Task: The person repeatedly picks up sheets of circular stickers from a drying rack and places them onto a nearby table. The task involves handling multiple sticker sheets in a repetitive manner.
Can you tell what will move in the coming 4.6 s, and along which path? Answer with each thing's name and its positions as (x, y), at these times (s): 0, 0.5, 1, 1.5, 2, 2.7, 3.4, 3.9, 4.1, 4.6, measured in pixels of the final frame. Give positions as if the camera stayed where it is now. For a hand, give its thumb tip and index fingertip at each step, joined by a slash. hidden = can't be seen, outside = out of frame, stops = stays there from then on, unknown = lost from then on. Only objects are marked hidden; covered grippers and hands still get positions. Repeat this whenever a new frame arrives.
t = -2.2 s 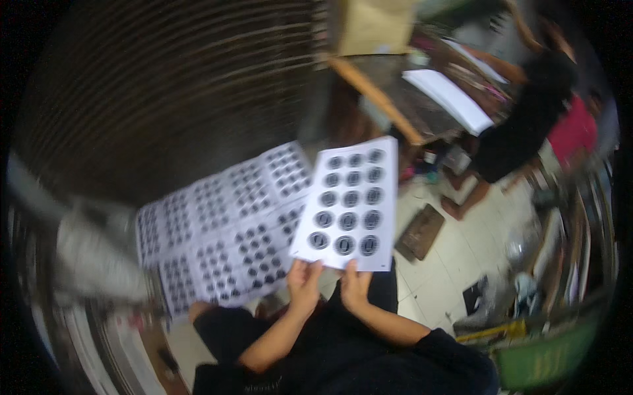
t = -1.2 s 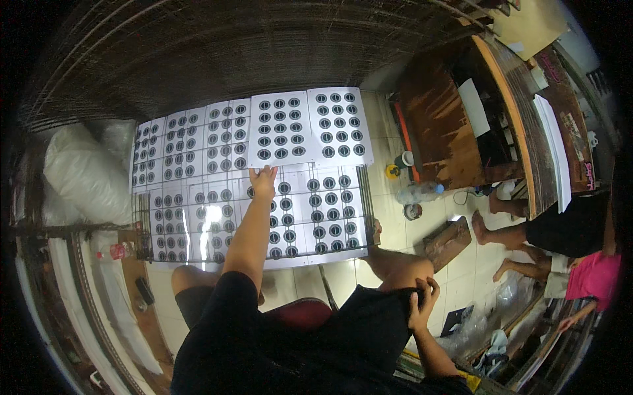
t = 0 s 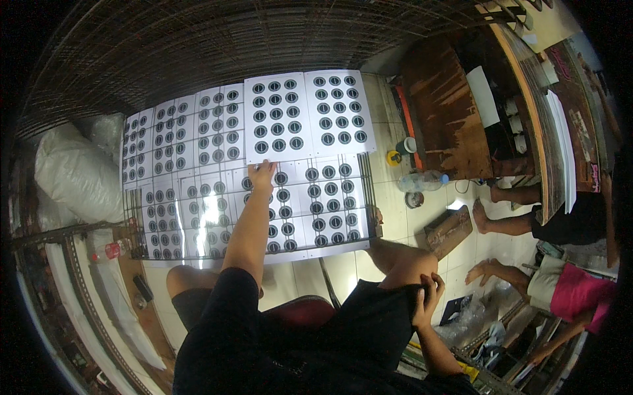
white sheet of round black stickers: hidden hidden hidden hidden (611, 167) (555, 154) (370, 242) (192, 139) (204, 137) (216, 125)
left hand: (268, 161)/(260, 161) (267, 160)/(260, 161) (258, 168)/(257, 165) (298, 239)/(294, 230) (298, 282)/(292, 273) (301, 276)/(292, 264) (317, 287)/(310, 266) (202, 176)/(190, 172) (209, 167)/(198, 166) (222, 165)/(211, 165)
right hand: (422, 289)/(425, 277) (422, 289)/(424, 278) (413, 287)/(420, 274) (408, 289)/(415, 277) (516, 242)/(509, 229) (564, 195)/(560, 184) (354, 290)/(365, 265) (415, 280)/(425, 267) (421, 279)/(427, 269) (426, 274)/(430, 267)

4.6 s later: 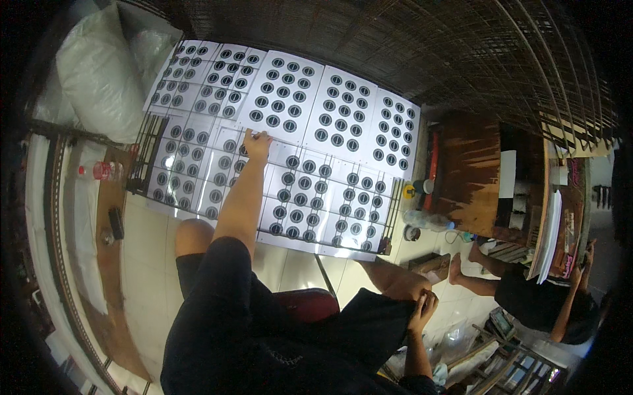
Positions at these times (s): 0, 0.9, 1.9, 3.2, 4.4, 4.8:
white sheet of round black stickers: hidden hidden hidden (589, 249) (525, 259) (386, 217)
left hand: (266, 133)/(253, 127) (266, 133)/(252, 127) (261, 132)/(250, 116) (274, 229)/(271, 224) (372, 297)/(375, 265) (322, 260)/(314, 239)
right hand: (423, 297)/(425, 292) (425, 297)/(425, 291) (418, 295)/(421, 289) (553, 283)/(545, 267) (498, 299)/(503, 287) (345, 286)/(365, 267)

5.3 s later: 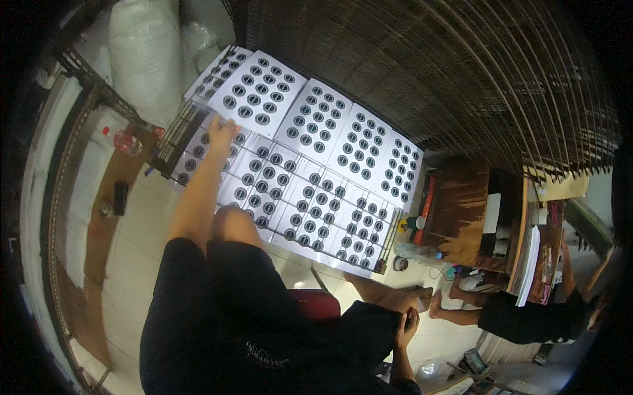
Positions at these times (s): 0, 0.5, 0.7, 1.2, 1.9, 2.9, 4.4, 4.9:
left hand: (234, 121)/(230, 112) (243, 121)/(234, 115) (244, 120)/(234, 115) (245, 121)/(234, 115) (248, 131)/(238, 118) (275, 272)/(277, 254) (282, 275)/(285, 260) (305, 279)/(307, 263)
right hand: (405, 314)/(414, 308) (415, 312)/(415, 309) (415, 311)/(415, 309) (416, 311)/(416, 309) (417, 311)/(416, 309) (401, 309)/(404, 306) (528, 318)/(518, 302) (516, 301)/(517, 294)

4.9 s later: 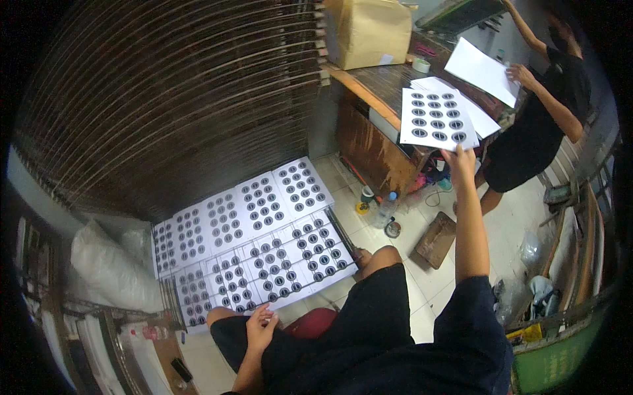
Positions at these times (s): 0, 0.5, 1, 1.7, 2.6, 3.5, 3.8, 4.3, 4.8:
white sheet of round black stickers: (437, 118) (293, 219) (161, 265) (161, 255) (163, 253) (160, 249) stops
left hand: (276, 316)/(269, 305) (301, 285)/(294, 271) (172, 302)/(169, 299) (166, 278)/(163, 275) (172, 276)/(166, 275) (192, 287)/(185, 286) (200, 304)/(192, 298) (302, 329)/(296, 311) (291, 317)/(284, 304)
right hand: (458, 143)/(456, 137) (315, 281)/(316, 267) (385, 266)/(392, 253) (405, 256)/(413, 252) (412, 249)/(422, 245) (406, 258)/(414, 255) (405, 241)/(414, 234) (444, 161)/(450, 155) (477, 137)/(474, 138)

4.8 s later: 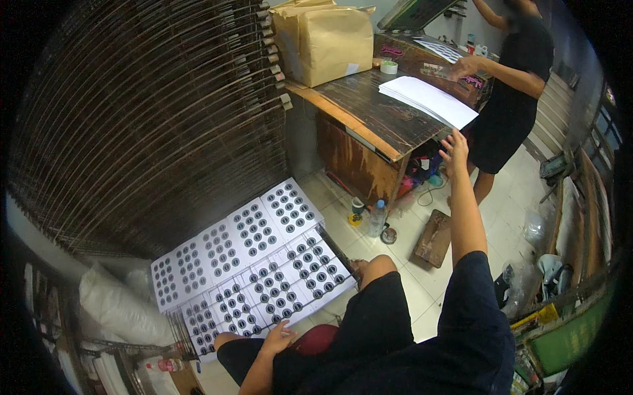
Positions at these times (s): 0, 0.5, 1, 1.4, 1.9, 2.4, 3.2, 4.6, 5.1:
white sheet of round black stickers: (439, 49) (439, 49) (419, 120) (320, 235) (315, 264) (313, 263) (317, 263) (316, 267) (313, 267)
left hand: (297, 333)/(289, 322) (300, 333)/(291, 321) (303, 336)/(292, 322) (308, 339)/(296, 324) (312, 330)/(302, 324) (328, 367)/(311, 367) (329, 354)/(320, 355) (327, 349)/(317, 345) (329, 337)/(321, 337)
right hand: (457, 128)/(456, 130) (487, 113)/(466, 117) (449, 148)/(450, 136) (363, 262)/(370, 244) (338, 285)/(344, 273) (335, 288)/(340, 280) (340, 289)/(342, 282) (337, 288)/(344, 292) (334, 281)/(341, 271)

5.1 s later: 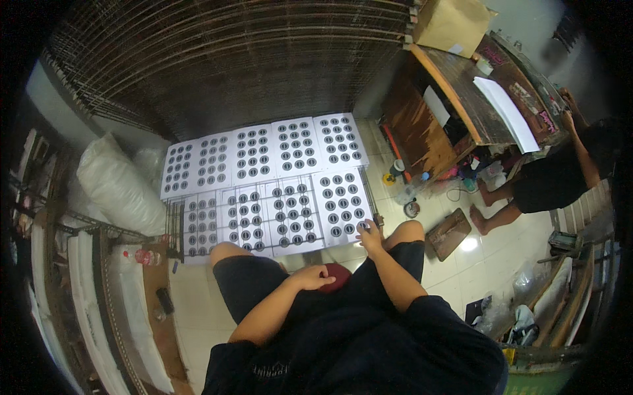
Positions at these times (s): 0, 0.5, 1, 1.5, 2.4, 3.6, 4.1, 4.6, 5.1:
white sheet of round black stickers: hidden hidden (544, 95) (502, 121) (306, 193) (298, 211) (296, 213) stops
left hand: (336, 280)/(325, 276) (335, 278)/(330, 266) (330, 275)/(323, 262) (329, 273)/(324, 260) (299, 233)/(292, 226) (294, 243)/(288, 239) (294, 237)/(278, 238) (324, 236)/(321, 219) (307, 254)/(300, 239)
right hand: (357, 226)/(365, 219) (451, 182)/(454, 176) (541, 156)/(525, 156) (530, 147)/(520, 141) (331, 239)/(339, 219) (413, 234)/(415, 230) stops

